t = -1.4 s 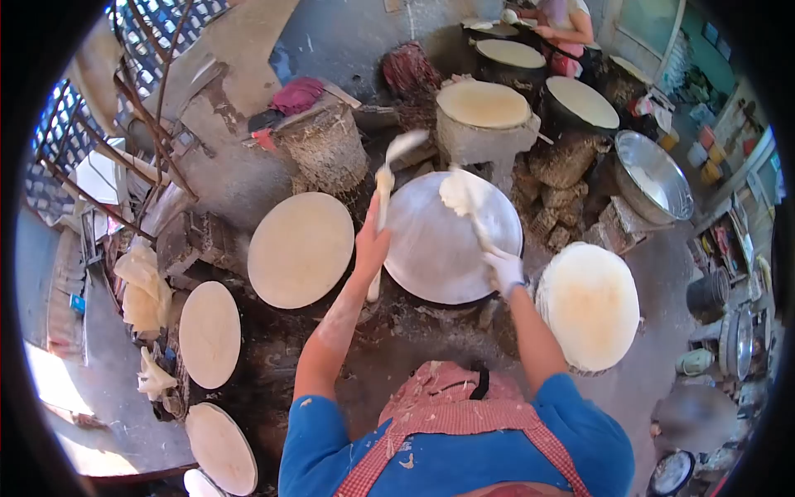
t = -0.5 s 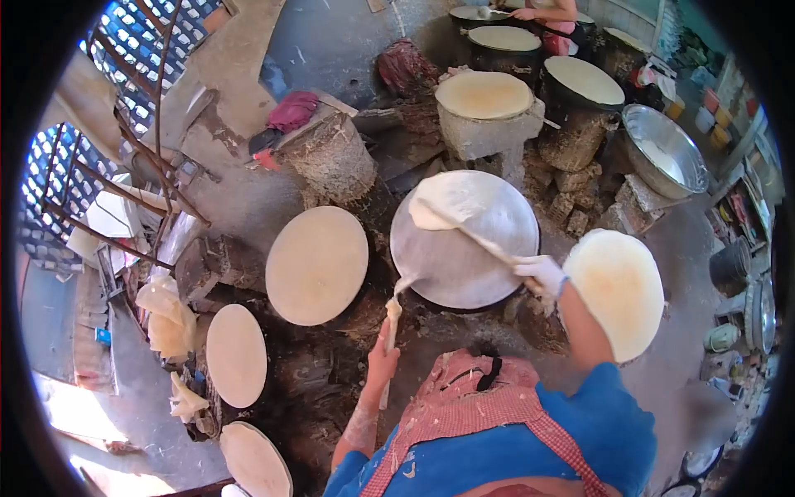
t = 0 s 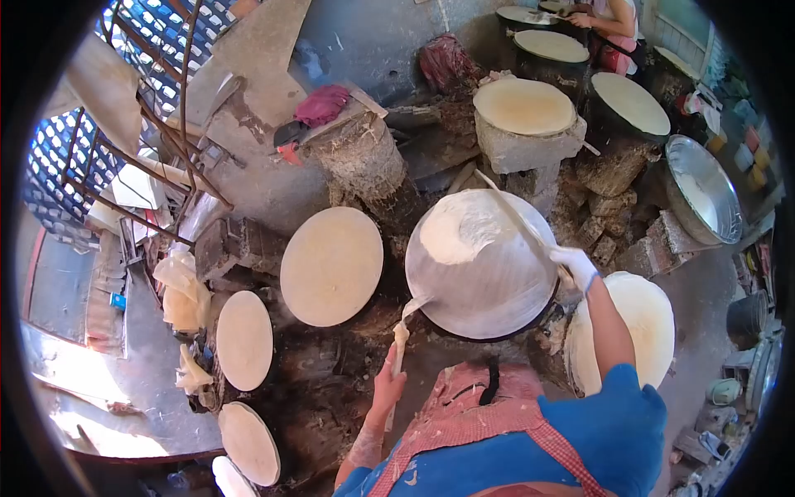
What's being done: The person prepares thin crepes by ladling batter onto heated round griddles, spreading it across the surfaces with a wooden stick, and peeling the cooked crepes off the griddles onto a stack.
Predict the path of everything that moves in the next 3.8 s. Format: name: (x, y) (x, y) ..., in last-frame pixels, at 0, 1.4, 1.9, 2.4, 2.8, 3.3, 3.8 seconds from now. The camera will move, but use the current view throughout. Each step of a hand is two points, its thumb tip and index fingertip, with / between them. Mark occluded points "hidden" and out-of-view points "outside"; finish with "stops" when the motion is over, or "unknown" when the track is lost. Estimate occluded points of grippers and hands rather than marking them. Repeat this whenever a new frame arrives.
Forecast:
metal ladle with pale handle: (399, 347) (398, 406) (402, 420) (381, 437) (353, 454) (374, 454) (403, 435)
long wooden spreading stick: (522, 225) (463, 261) (461, 284) (514, 349) (516, 351) (510, 321) (489, 336)
left hand: (400, 376)/(391, 345) (402, 417)/(399, 427) (405, 434)/(401, 444) (385, 447)/(382, 433) (355, 486)/(357, 452) (378, 462)/(373, 468) (397, 456)/(393, 458)
right hand: (552, 261)/(551, 263) (521, 261)/(509, 257) (520, 271)/(508, 270) (530, 403)/(534, 388) (518, 399)/(530, 384) (515, 361)/(528, 356) (515, 381)/(527, 376)

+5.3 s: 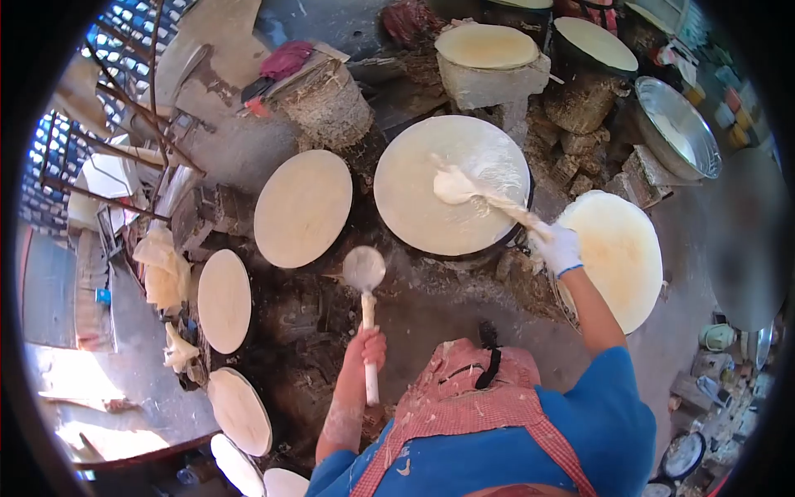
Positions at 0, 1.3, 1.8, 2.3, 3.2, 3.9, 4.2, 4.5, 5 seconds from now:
metal ladle with pale handle: (368, 317) (331, 360) (405, 481) outside outside outside outside outside outside
long wooden spreading stick: (503, 205) (367, 276) (296, 434) (264, 471) outside (210, 444) (278, 494) outside outside
thin round crepe: (240, 411) (240, 411) (240, 411) (240, 411) (205, 483) (239, 472) stops
left hand: (373, 327)/(365, 340) (344, 369)/(339, 356) (412, 478)/(405, 474) (391, 495)/(388, 493) outside outside outside outside outside
right hand: (533, 232)/(537, 225) (413, 303)/(420, 295) (330, 416)/(328, 405) (273, 444)/(265, 436) (176, 487)/(177, 484) (230, 444)/(230, 432) (262, 481)/(261, 475) (320, 488)/(316, 488) (336, 471)/(336, 474)

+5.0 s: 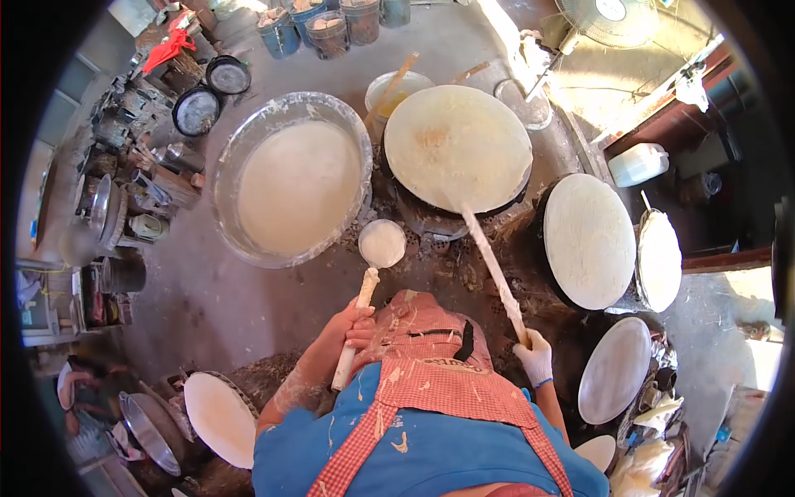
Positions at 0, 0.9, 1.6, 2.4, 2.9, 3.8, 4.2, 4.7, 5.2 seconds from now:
metal ladle with pale handle: (364, 296) (312, 242) (330, 254) (327, 245) (272, 211) (270, 211) (257, 230) (285, 245) (220, 187)
long wooden spreading stick: (493, 268) (474, 174) (459, 153) (442, 154) (401, 86) (422, 68) (341, 154) (329, 221) (307, 183)
left hand: (371, 309)/(372, 291) (307, 251)/(317, 243) (328, 265)/(338, 251) (326, 255)/(333, 242) (276, 217)/(278, 211) (272, 215)/(274, 213) (262, 239)/(263, 226) (289, 246)/(290, 240) (222, 183)/(223, 186)
right hand: (517, 344)/(523, 329) (474, 228)/(470, 247) (479, 199)/(485, 211) (478, 201)/(481, 222) (419, 79)/(431, 86) (438, 66)/(456, 72) (395, 165)/(406, 170) (341, 227)/(356, 221) (335, 225)/(348, 219)

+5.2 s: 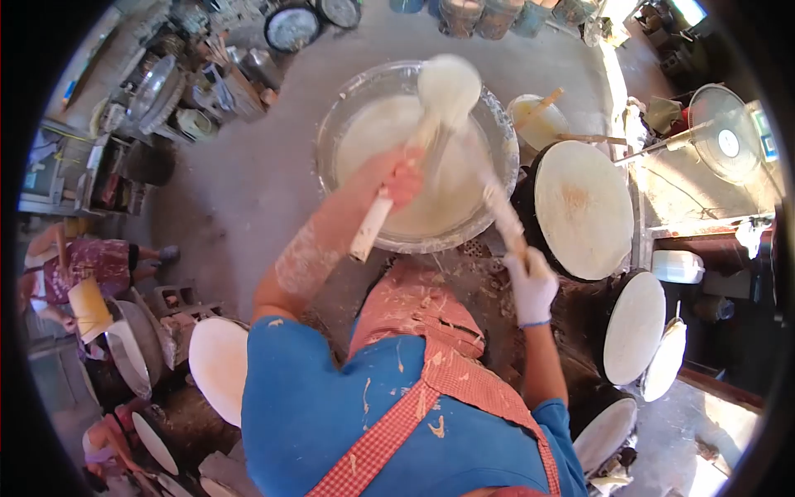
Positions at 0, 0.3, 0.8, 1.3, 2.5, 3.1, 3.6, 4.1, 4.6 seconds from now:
metal ladle with pale handle: (410, 155) outside (532, 207) (581, 428) (618, 410) (606, 395) (599, 400) (586, 407) (569, 402)
long wooden spreading stick: (494, 199) (607, 84) (574, 273) (538, 455) (607, 452) (604, 451) (601, 450) (603, 451) (610, 451)
left hand: (417, 153)/(414, 155) outside (510, 239)/(508, 233) (582, 422)/(581, 436) (610, 407)/(623, 405) (595, 394)/(612, 393) (588, 402)/(608, 396) (571, 422)/(581, 403) (559, 415)/(566, 400)
right hand: (511, 259)/(522, 257) (624, 198)/(630, 194) (554, 372)/(554, 358) (494, 491)/(496, 490) (586, 463)/(584, 463) (581, 462)/(583, 458) (575, 476)/(577, 469) (582, 476)/(585, 470) (593, 474)/(592, 469)

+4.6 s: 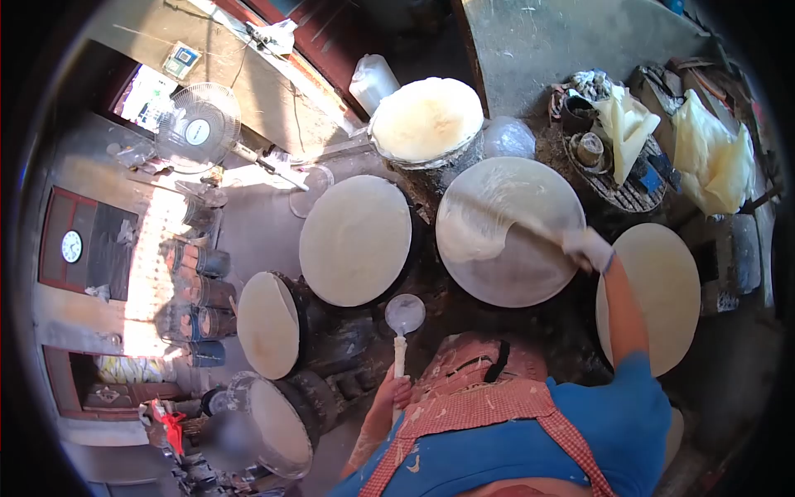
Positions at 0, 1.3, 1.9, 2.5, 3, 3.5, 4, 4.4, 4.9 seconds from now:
metal ladle with pale handle: (399, 358) (357, 384) (354, 397) (404, 390) (400, 390) (378, 378) (397, 332) (453, 292) (407, 364)
long wooden spreading stick: (519, 224) (459, 308) (539, 300) (506, 303) (553, 246) (520, 280) (558, 294) (558, 312) (478, 317)
left hand: (406, 378)/(401, 358) (359, 403)/(361, 378) (355, 414)/(358, 399) (404, 414)/(408, 403) (399, 403)/(400, 397) (375, 387)/(363, 397) (400, 340)/(387, 350) (468, 304)/(457, 293) (406, 368)/(406, 366)
right hand: (565, 245)/(558, 245) (468, 356)/(483, 353) (532, 347)/(541, 339) (535, 354)/(542, 344) (552, 294)/(554, 281) (528, 339)/(537, 325) (565, 332)/(576, 318) (551, 361)/(566, 347) (493, 394)/(508, 385)

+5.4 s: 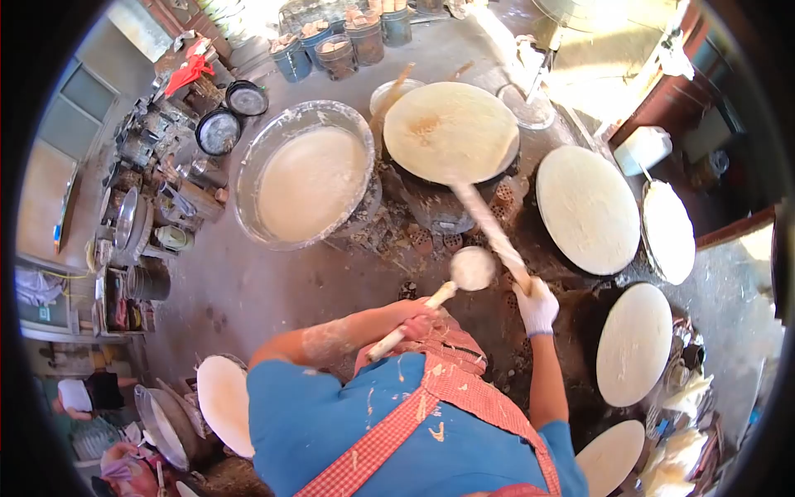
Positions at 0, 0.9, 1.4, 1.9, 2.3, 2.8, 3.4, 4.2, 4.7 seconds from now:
metal ladle with pale handle: (435, 302) (356, 253) (430, 215) (527, 205) (547, 198) (423, 188) (303, 228) (161, 109) (249, 131)
long wooden spreading stick: (488, 227) (409, 51) (631, 47) (726, 254) (703, 284) (585, 165) (349, 169) (251, 56) (316, 130)
thin round crepe with browned spot: (450, 132) (453, 94) (566, 75) (684, 215) (668, 231) stops
left hand: (435, 317)/(442, 304) (353, 269)/(363, 260) (431, 226)/(435, 217) (519, 213)/(524, 210) (541, 206)/(546, 203) (423, 196)/(424, 187) (309, 224)/(307, 224) (166, 112)/(170, 110) (251, 144)/(251, 142)
right hand: (517, 286)/(528, 284) (482, 80)/(488, 80) (624, 85)/(624, 86) (697, 252)/(695, 256) (673, 285)/(671, 287) (593, 161)/(592, 166) (361, 170)/(375, 167) (309, 100)/(312, 95) (354, 182)/(359, 181)

